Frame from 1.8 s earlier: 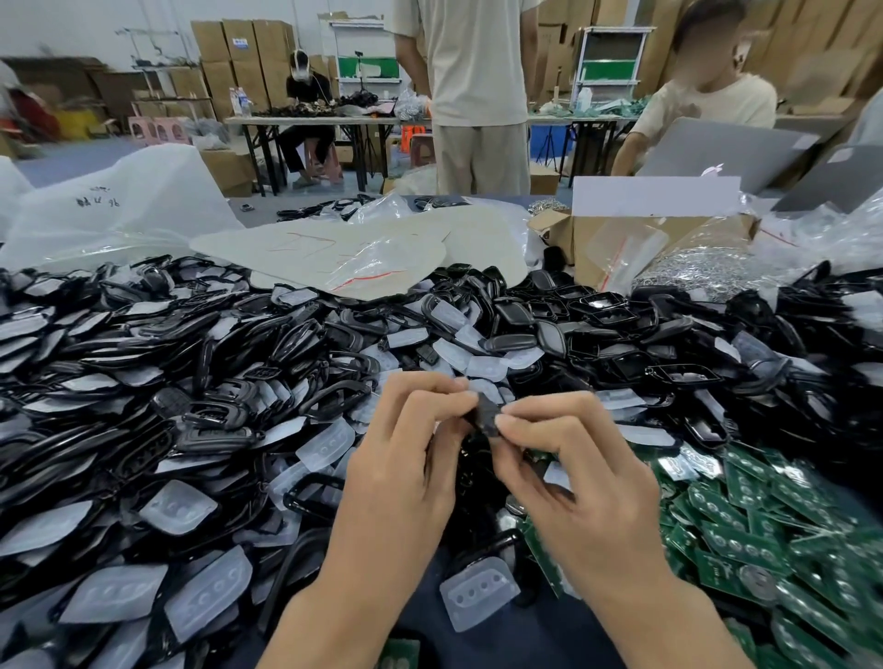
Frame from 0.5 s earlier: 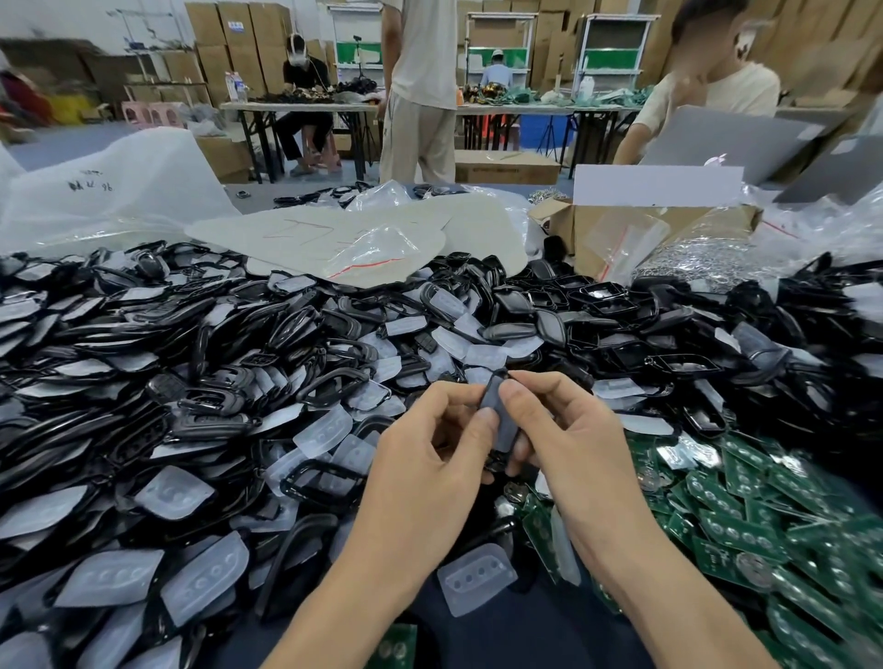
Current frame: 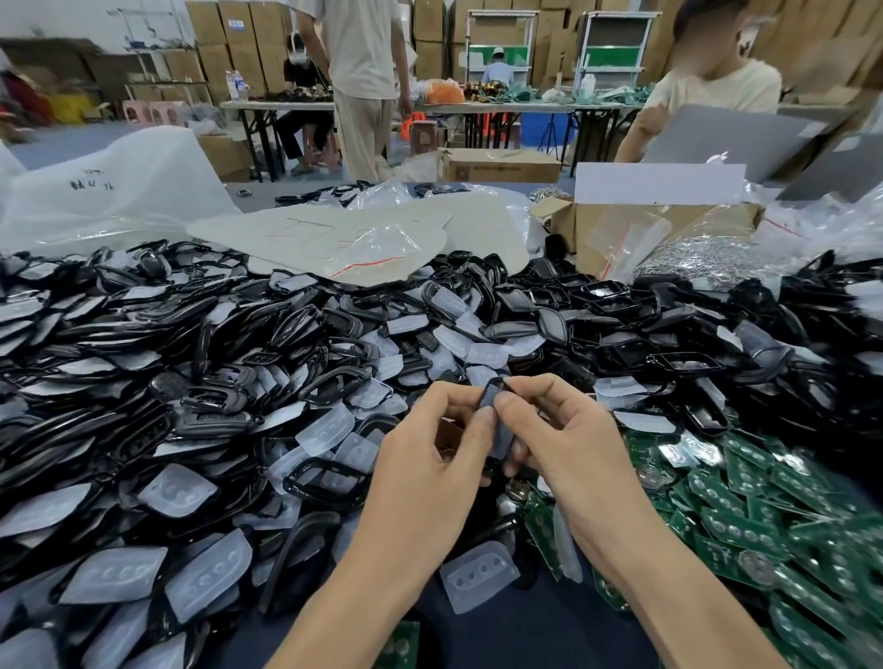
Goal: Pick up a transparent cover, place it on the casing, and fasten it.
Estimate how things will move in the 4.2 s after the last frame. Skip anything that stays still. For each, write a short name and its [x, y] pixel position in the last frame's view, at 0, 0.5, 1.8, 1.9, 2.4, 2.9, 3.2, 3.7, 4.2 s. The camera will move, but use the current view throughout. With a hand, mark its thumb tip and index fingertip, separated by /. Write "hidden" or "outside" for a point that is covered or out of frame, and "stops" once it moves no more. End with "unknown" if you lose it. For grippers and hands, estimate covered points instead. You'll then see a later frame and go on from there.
black key fob cover with translucent button pad: [495, 414] [481, 412] [514, 395] [514, 393] [493, 400] [493, 408] stops
left hand: [491, 407]/[500, 409] [474, 392]/[489, 398] [478, 426]/[477, 405] [478, 429]/[477, 408] [486, 396]/[477, 382] [483, 412]/[495, 390] [482, 420]/[481, 394] [494, 424]/[500, 378] [482, 405]/[490, 384]
right hand: [495, 394]/[494, 399] [487, 403]/[478, 385] [505, 423]/[516, 427] [506, 424]/[516, 430] [494, 390]/[479, 373] [485, 403]/[476, 390] [487, 404]/[477, 402] [491, 398]/[480, 398] [494, 394]/[475, 401]

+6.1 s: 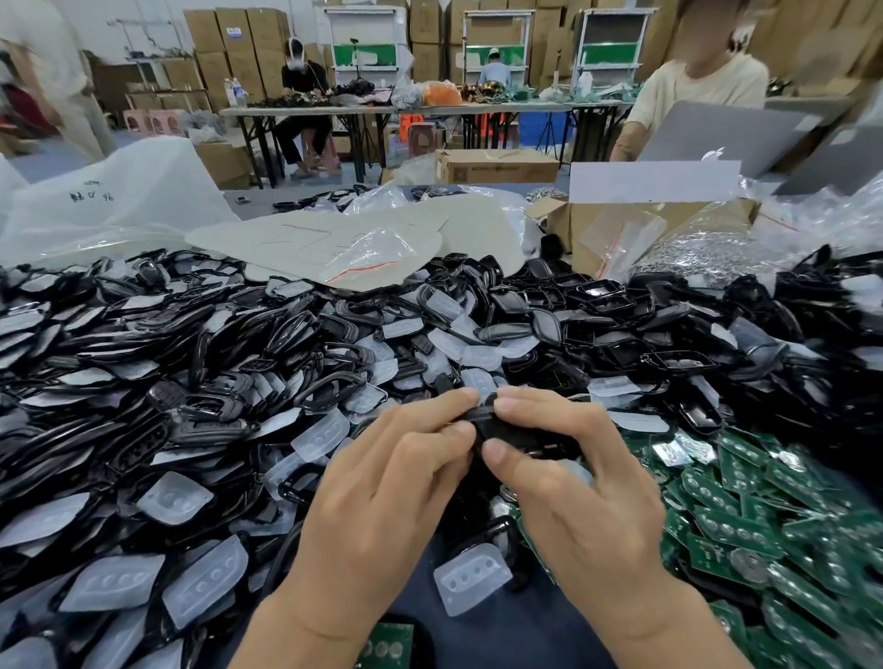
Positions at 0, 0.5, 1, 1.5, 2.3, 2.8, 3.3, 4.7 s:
black key fob cover with translucent button pad: [517, 430] [486, 419] [498, 430] [495, 437] [484, 433] [483, 411] [495, 414] [486, 425]
left hand: [467, 428]/[466, 430] [467, 426]/[467, 415] [462, 430]/[458, 432] [446, 430]/[445, 436] [448, 423]/[443, 432] [449, 409]/[469, 383] [451, 423]/[481, 397] [460, 410]/[472, 393]
right hand: [471, 469]/[450, 417] [501, 419]/[482, 414] [506, 425]/[486, 432] [496, 433]/[481, 447] [488, 436]/[487, 445] [470, 406]/[460, 380] [475, 401]/[467, 390] [476, 407]/[457, 403]

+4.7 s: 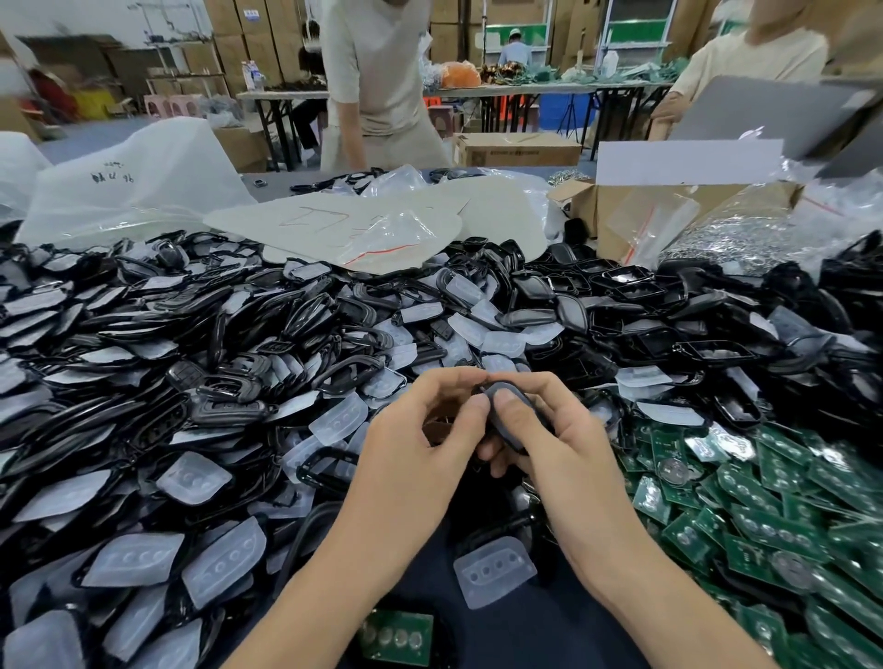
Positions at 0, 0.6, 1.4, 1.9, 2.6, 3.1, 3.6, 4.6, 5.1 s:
black key fob cover with translucent button pad: [510, 412] [498, 403] [464, 406] [336, 450] [276, 518] [280, 521] [402, 507] [363, 440] [386, 433]
black casing with green circuit board: [396, 637] [396, 637] [396, 637] [396, 637] [396, 637] [402, 650] [445, 438] [441, 439] [437, 456]
left hand: [483, 396]/[497, 379] [481, 409]/[478, 394] [459, 395]/[451, 377] [313, 418]/[322, 412] [267, 518]/[258, 457] [270, 519]/[264, 464] [387, 494]/[423, 460] [345, 435]/[353, 440] [375, 425]/[373, 436]
right hand: [500, 394]/[481, 389] [501, 410]/[504, 407] [471, 404]/[483, 400] [337, 412]/[332, 422] [357, 499]/[356, 473] [365, 617]/[385, 602] [442, 412]/[415, 424] [442, 414]/[435, 411] [428, 442]/[438, 419]

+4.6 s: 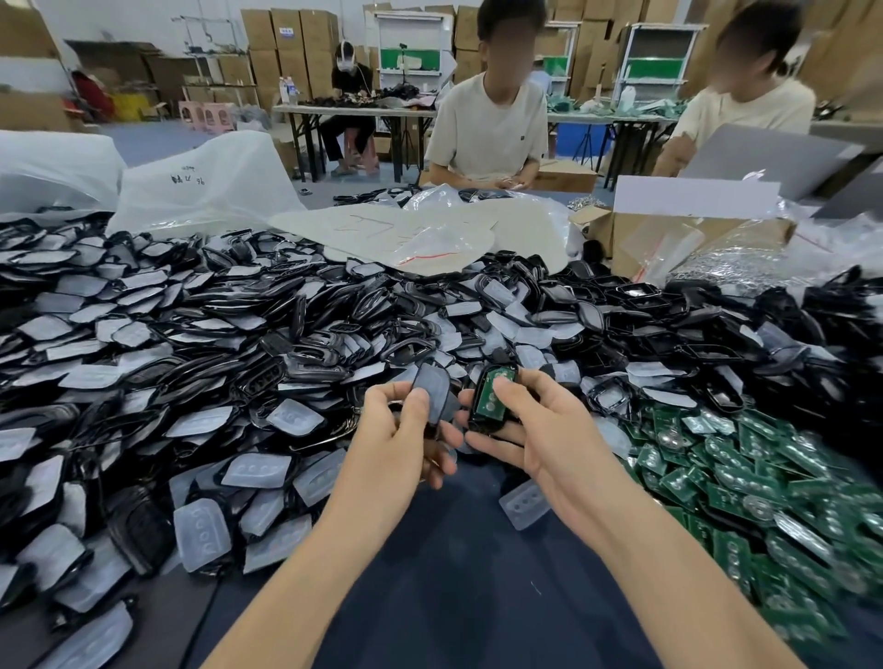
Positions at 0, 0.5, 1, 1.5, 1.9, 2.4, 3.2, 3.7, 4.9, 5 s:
black key fob cover with translucent button pad: [430, 395] [455, 385] [463, 393] [475, 389] [471, 388] [471, 389] [479, 389] [490, 402] [506, 399] [505, 402]
black casing with green circuit board: [493, 396] [487, 410] [489, 411] [487, 404] [486, 405] [487, 414] [493, 407] [499, 410] [510, 406] [509, 409]
left hand: [418, 389]/[422, 395] [446, 379]/[446, 386] [460, 390]/[456, 403] [468, 399]/[471, 399] [467, 400]/[468, 399] [466, 394]/[466, 400] [480, 406]/[478, 399] [498, 414]/[507, 402] [509, 418]/[515, 395] [512, 423]/[512, 395]
right hand: [494, 378]/[486, 377] [480, 401]/[486, 385] [478, 399]/[485, 396] [489, 401]/[483, 386] [487, 389]/[466, 391] [487, 405]/[480, 425] [490, 395]/[471, 394] [505, 391]/[490, 385] [525, 383]/[524, 363] [524, 384]/[522, 366]

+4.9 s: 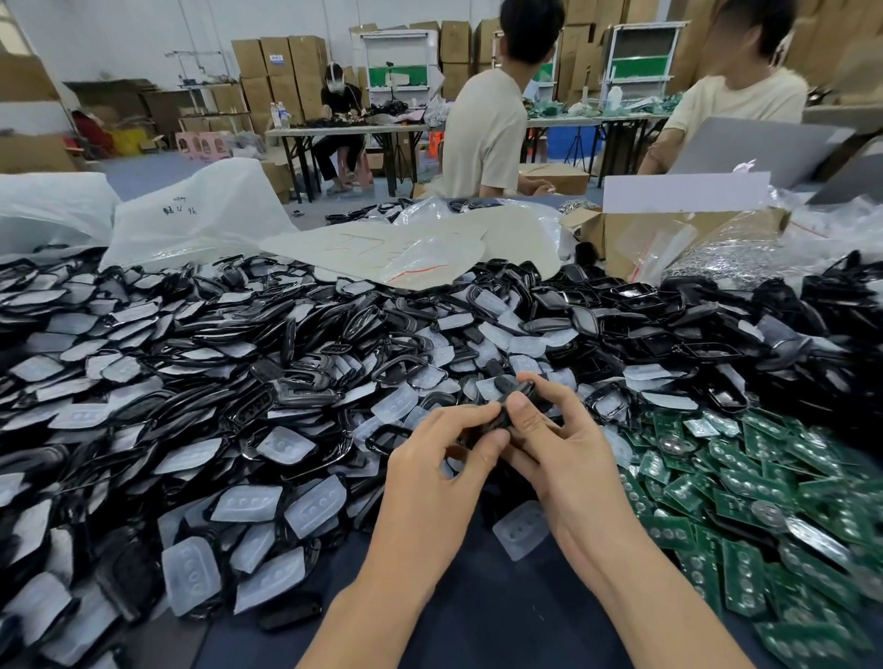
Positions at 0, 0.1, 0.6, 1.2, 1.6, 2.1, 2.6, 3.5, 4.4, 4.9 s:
black key fob cover with translucent button pad: [497, 415] [496, 418] [497, 419] [511, 392] [511, 392] [511, 395] [505, 388] [487, 395] [485, 408] [479, 411]
black casing with green circuit board: [501, 422] [500, 425] [500, 425] [514, 396] [514, 396] [513, 399] [508, 397] [491, 402] [489, 413] [481, 416]
left hand: [501, 434]/[506, 410] [505, 439]/[502, 411] [501, 438]/[499, 419] [524, 398]/[512, 391] [521, 391]/[508, 402] [523, 395]/[510, 402] [475, 394]/[511, 409] [489, 406]/[491, 383] [489, 419]/[485, 406] [488, 421]/[492, 415]
right hand: [515, 397]/[513, 377] [513, 399]/[511, 380] [514, 402]/[514, 384] [503, 417]/[506, 374] [509, 409]/[512, 371] [510, 410]/[511, 373] [522, 376]/[525, 355] [513, 399]/[506, 370] [511, 404]/[498, 383] [496, 412]/[486, 398]

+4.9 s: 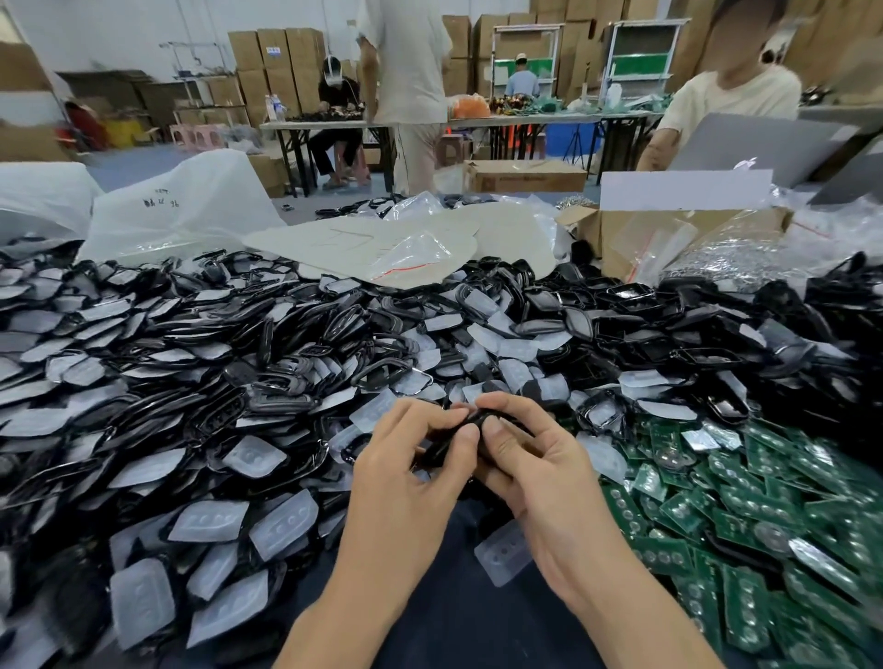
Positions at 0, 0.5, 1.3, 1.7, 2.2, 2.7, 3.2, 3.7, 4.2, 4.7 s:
black key fob cover with translucent button pad: [461, 423] [459, 430] [451, 420] [469, 404] [463, 418] [469, 416] [468, 413] [449, 411] [464, 424] [469, 426]
black casing with green circuit board: [464, 429] [462, 435] [452, 431] [472, 410] [465, 424] [470, 421] [468, 419] [451, 414] [466, 427] [470, 427]
left hand: [471, 434]/[475, 429] [466, 431]/[466, 434] [420, 400]/[439, 405] [457, 407]/[461, 397] [457, 420]/[465, 403] [456, 417]/[462, 382] [433, 412]/[451, 392] [425, 405]/[425, 380] [451, 424]/[455, 410] [456, 422]/[454, 399]
right hand: [480, 424]/[468, 410] [477, 428]/[466, 413] [474, 415]/[464, 384] [501, 401]/[490, 393] [477, 416]/[464, 404] [471, 428]/[468, 409] [461, 437]/[470, 391] [462, 426]/[462, 414] [474, 425]/[462, 410] [481, 417]/[463, 416]

